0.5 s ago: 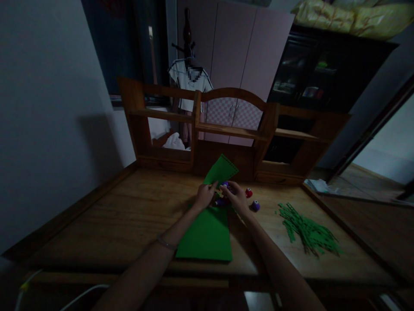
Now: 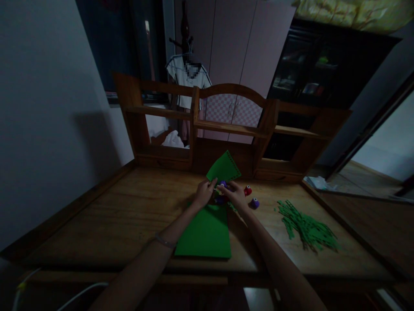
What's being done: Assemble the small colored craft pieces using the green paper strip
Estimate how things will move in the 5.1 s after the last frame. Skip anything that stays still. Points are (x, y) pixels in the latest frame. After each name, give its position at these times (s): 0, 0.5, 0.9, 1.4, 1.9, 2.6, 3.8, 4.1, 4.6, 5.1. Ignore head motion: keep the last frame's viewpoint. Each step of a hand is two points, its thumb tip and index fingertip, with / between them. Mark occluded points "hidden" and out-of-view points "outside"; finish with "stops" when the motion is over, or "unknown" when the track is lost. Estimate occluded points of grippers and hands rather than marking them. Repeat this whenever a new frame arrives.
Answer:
left hand: (217, 180)/(215, 190) (217, 180)/(217, 188) (218, 180)/(218, 190) (217, 181)/(219, 183) (217, 181)/(219, 181) (218, 182)/(221, 181) (215, 179)/(213, 190) stops

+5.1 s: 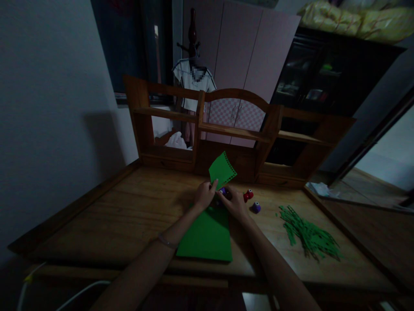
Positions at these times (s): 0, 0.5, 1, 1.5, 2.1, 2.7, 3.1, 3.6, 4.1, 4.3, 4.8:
left hand: (217, 182)/(215, 192) (217, 182)/(215, 192) (217, 181)/(216, 192) (217, 181)/(218, 188) stops

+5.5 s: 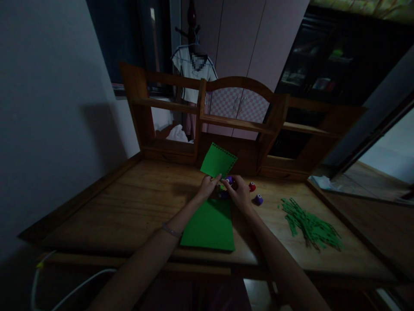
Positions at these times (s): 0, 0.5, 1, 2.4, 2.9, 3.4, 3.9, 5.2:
small green paper sheet with punched edge: (218, 161) (220, 163) (223, 169) (220, 159) (220, 159) (219, 159) (224, 161) (227, 162)

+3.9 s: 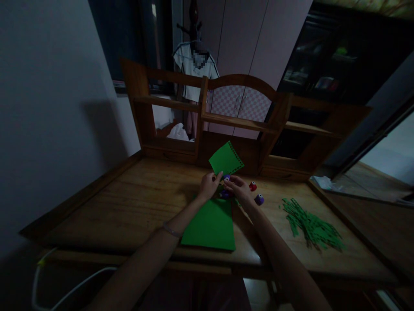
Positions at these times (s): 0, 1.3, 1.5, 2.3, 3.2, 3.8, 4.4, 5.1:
small green paper sheet with punched edge: (226, 160) (228, 161) (228, 160) (231, 163) (233, 165) (234, 168) (236, 172) (226, 161)

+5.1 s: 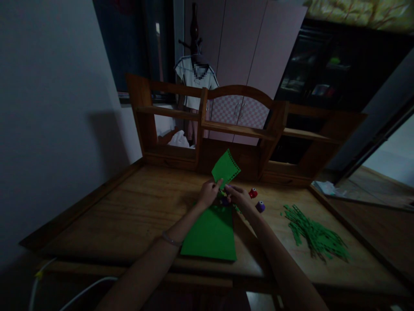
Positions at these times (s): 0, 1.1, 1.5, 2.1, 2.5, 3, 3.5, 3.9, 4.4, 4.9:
right hand: (228, 188)/(225, 189) (242, 178)/(233, 190) (242, 179)/(235, 189) stops

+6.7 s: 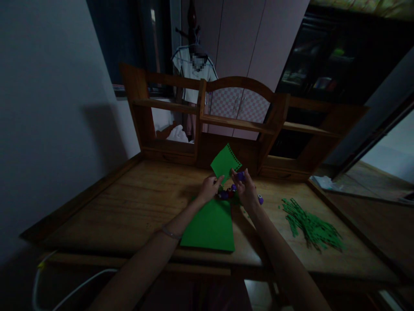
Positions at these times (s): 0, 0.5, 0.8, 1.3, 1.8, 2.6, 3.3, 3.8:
right hand: (246, 172)/(242, 173) (245, 172)/(239, 172) (244, 172)/(239, 172) (244, 172)/(237, 171) (244, 172)/(238, 173) (244, 172)/(238, 174) (241, 173)/(236, 175) (238, 174)/(232, 177)

